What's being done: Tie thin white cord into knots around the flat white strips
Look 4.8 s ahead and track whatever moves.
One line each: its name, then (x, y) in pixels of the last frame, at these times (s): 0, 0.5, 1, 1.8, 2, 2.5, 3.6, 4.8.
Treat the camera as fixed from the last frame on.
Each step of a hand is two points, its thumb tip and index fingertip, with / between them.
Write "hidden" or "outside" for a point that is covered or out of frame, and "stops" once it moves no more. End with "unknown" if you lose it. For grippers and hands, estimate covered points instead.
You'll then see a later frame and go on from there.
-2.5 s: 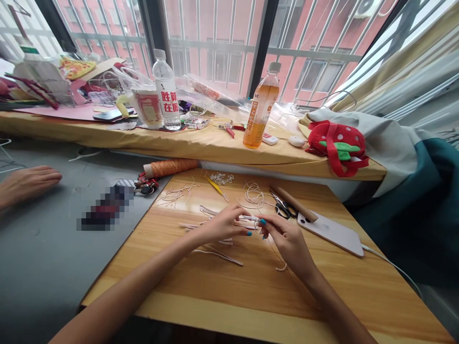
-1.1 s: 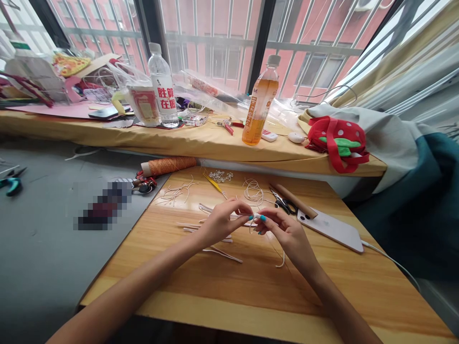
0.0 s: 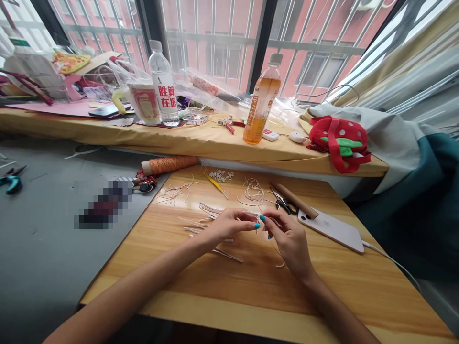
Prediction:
orange thread spool: (169, 164) (169, 164) (169, 164) (169, 163) (172, 162) (173, 154) (180, 159) (217, 146)
folded flat white strip: (262, 226) (256, 221) (295, 206) (242, 231) stops
thin white cord: (254, 198) (254, 197) (261, 181) (240, 191) stops
left hand: (259, 226)/(262, 224) (251, 222)/(250, 224) (242, 153)/(242, 156) (162, 175)/(158, 160) (166, 173)/(165, 158) (167, 166)/(163, 149) (176, 173)/(173, 156) (164, 173)/(161, 186)
right hand: (264, 218)/(261, 216) (263, 216)/(260, 217) (302, 207)/(299, 207) (253, 229)/(247, 225) (256, 224)/(250, 219) (257, 218)/(250, 213) (235, 203)/(232, 186) (242, 175)/(254, 151)

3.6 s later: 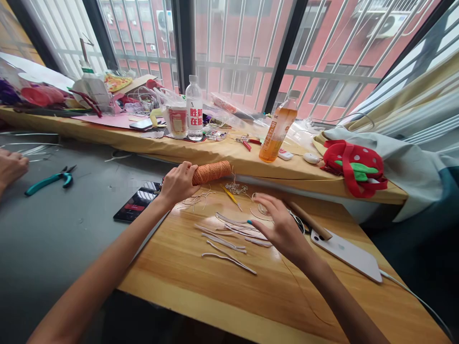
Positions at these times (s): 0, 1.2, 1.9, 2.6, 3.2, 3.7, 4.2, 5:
orange thread spool: (208, 173) (250, 170) (218, 179) (220, 183) stops
black-handled scissors: (300, 222) (300, 222) (300, 222) (292, 221) (288, 221) (309, 234) (339, 253) (360, 227)
length of orange thread: hidden (204, 181) (169, 210) (164, 229) (160, 231) (157, 237) stops
left hand: (199, 183)/(198, 168) (191, 183)/(187, 194) (142, 240)/(146, 250) (147, 260)/(151, 260) (148, 258)/(151, 257) (150, 258)/(153, 258) stops
right hand: (253, 216)/(251, 201) (260, 191)/(273, 172) (235, 185)/(232, 174) (295, 226)/(293, 223) (292, 223)/(298, 221) unknown

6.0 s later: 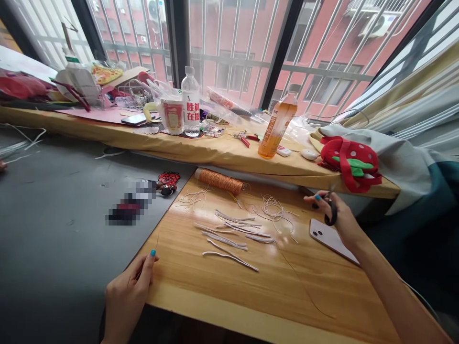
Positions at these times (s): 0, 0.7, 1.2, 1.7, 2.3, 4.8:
black-handled scissors: (328, 204) (306, 197) (382, 210) (361, 219) (235, 193) (295, 224)
folded flat white strip: (260, 239) (260, 239) (260, 239) (260, 239) (260, 239) (265, 230)
thin white cord: (273, 208) (273, 208) (286, 211) (274, 208) stops
length of orange thread: (158, 237) (162, 252) (172, 253) (172, 253) (168, 249) hidden
left hand: (154, 259)/(155, 260) (160, 263)/(167, 239) (277, 204)/(282, 207) (226, 185)/(224, 182) (198, 181)/(200, 184) unknown
right hand: (314, 201)/(314, 200) (302, 191)/(287, 192) (397, 196)/(360, 194) (339, 217)/(336, 205) (221, 196)/(222, 199) (265, 230)/(266, 232)

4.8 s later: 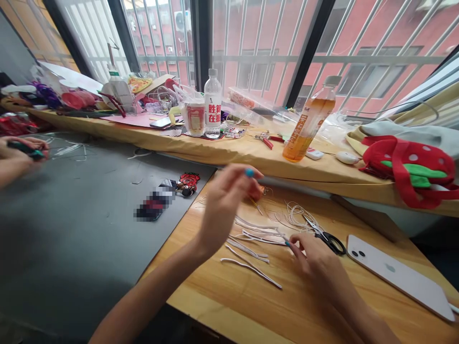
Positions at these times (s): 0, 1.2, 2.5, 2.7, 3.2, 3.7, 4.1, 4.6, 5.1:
folded flat white strip: (288, 243) (275, 229) (271, 225) (271, 223) (271, 232) (268, 234) (269, 234) (268, 234) (273, 229)
length of orange thread: hidden (260, 287) (262, 287) (263, 288) (262, 289) (260, 289) (260, 291) (249, 289) (256, 283)
right hand: (289, 243)/(290, 245) (279, 227)/(270, 235) (276, 229)/(270, 231) (276, 229)/(268, 224) (272, 234)/(271, 244) (269, 239)/(272, 255) (272, 240)/(274, 254) (272, 241)/(273, 253) (275, 234)/(273, 249)

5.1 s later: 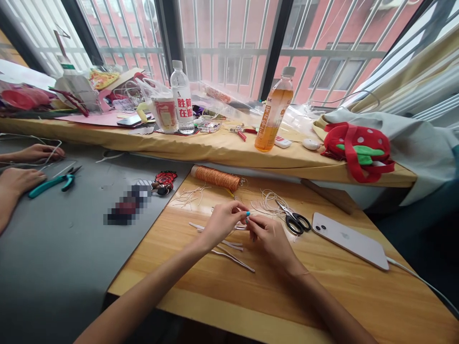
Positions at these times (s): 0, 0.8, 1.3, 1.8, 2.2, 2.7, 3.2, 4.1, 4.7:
length of orange thread: (228, 266) (239, 252) hidden hidden hidden hidden hidden (260, 253) (275, 254)
left hand: (249, 213)/(250, 213) (249, 215)/(248, 218) (251, 220)/(253, 215) (245, 228)/(248, 231) (245, 227)/(246, 232) (249, 225)/(251, 216) (254, 230)/(254, 221) (254, 224)/(254, 222) (253, 225)/(254, 217)
right hand: (247, 219)/(246, 233) (250, 215)/(246, 227) (255, 213)/(252, 218) (251, 220)/(250, 227) (250, 224)/(246, 224) (255, 217)/(253, 225) (252, 220)/(250, 228) (251, 224)/(249, 228) (253, 218)/(248, 223)

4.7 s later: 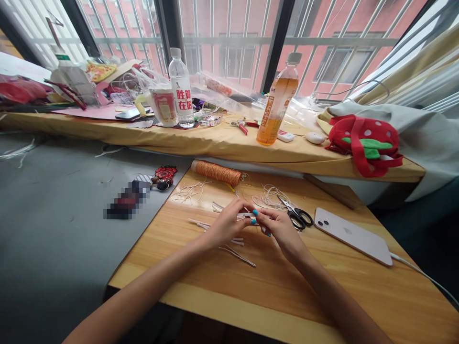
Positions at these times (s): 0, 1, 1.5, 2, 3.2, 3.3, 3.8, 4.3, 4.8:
folded flat white strip: (247, 215) (247, 218) (247, 217) (247, 218) (243, 222) (243, 223) (247, 220) (250, 212) (250, 212)
length of orange thread: (276, 248) (293, 260) (295, 264) (294, 263) hidden hidden hidden hidden hidden
left hand: (254, 219)/(255, 212) (257, 224)/(259, 212) (256, 222)/(258, 210) (255, 223)/(258, 211) (249, 223)/(251, 228) (245, 221)/(247, 224) (247, 215)/(244, 218) (252, 216)/(254, 216) (249, 216)/(251, 218)
right hand: (255, 212)/(249, 217) (256, 217)/(256, 227) (259, 219)/(251, 218) (255, 216)/(253, 224) (251, 218)/(244, 218) (251, 220)/(243, 221) (250, 220)/(249, 226) (254, 210)/(258, 217) (257, 211)/(260, 215)

